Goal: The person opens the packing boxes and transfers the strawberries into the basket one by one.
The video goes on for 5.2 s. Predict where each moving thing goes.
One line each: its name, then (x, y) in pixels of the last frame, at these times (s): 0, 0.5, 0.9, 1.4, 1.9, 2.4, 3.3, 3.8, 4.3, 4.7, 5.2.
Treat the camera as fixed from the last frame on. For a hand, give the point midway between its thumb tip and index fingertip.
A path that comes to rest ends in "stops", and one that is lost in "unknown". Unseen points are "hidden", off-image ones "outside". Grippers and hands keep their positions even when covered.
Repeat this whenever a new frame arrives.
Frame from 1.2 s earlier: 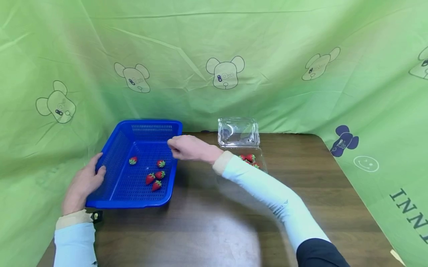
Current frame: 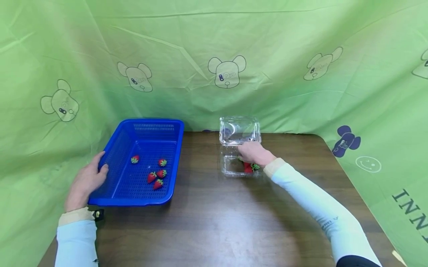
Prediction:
red strawberry: hidden hidden (238, 153) (217, 137) (184, 134) (152, 153) (146, 170) (139, 174) stops
right hand: (246, 157) (246, 157) (241, 155) (220, 139) (186, 135) (154, 155) (147, 174) (154, 160) (194, 138) (232, 149) (249, 165)

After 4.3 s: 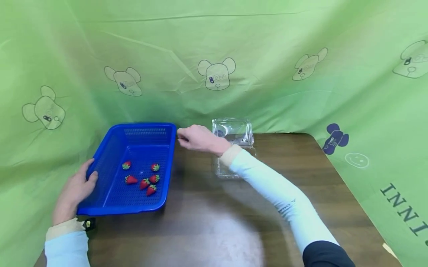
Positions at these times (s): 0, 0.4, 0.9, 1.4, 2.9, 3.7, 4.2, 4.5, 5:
red strawberry: (240, 165) (240, 165) hidden hidden (169, 144) hidden hidden hidden (144, 175)
right hand: (186, 141) (225, 151) (242, 165) (239, 163) (168, 148) (144, 166) (142, 178) (144, 180) (139, 167)

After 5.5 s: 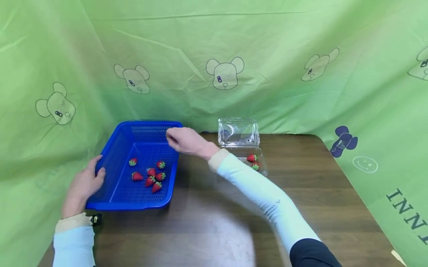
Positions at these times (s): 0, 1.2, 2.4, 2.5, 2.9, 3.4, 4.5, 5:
red strawberry: (252, 158) hidden hidden hidden hidden hidden (184, 140) (161, 152)
right hand: (174, 141) (246, 153) (256, 160) (255, 160) (254, 160) (256, 156) (188, 142) (165, 155)

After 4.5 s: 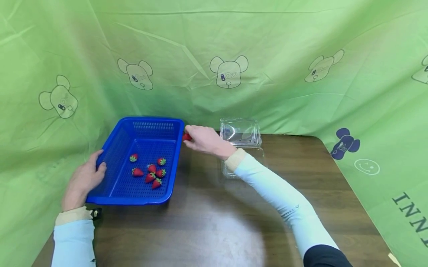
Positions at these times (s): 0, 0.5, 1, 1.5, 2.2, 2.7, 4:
red strawberry: (187, 137) (163, 149) hidden hidden (167, 166) stops
right hand: (190, 140) (167, 152) (166, 162) (165, 166) (192, 135) (224, 134) (254, 174)

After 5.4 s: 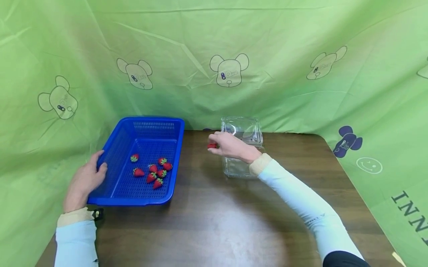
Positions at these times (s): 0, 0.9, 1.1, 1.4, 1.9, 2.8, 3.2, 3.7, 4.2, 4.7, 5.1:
red strawberry: (212, 146) (161, 157) (153, 166) hidden hidden (161, 195) stops
right hand: (214, 150) (162, 162) (156, 170) (152, 182) (150, 195) (149, 179) (171, 166) (209, 151) (241, 158) (256, 166) (259, 165)

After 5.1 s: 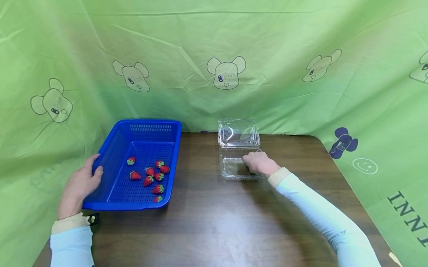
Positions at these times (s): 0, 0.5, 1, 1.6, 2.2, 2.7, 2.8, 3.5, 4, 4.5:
right hand: (257, 167) (255, 166) (252, 158) (224, 149) (165, 159) (145, 183) (144, 186) (145, 192) (143, 178) (163, 156)

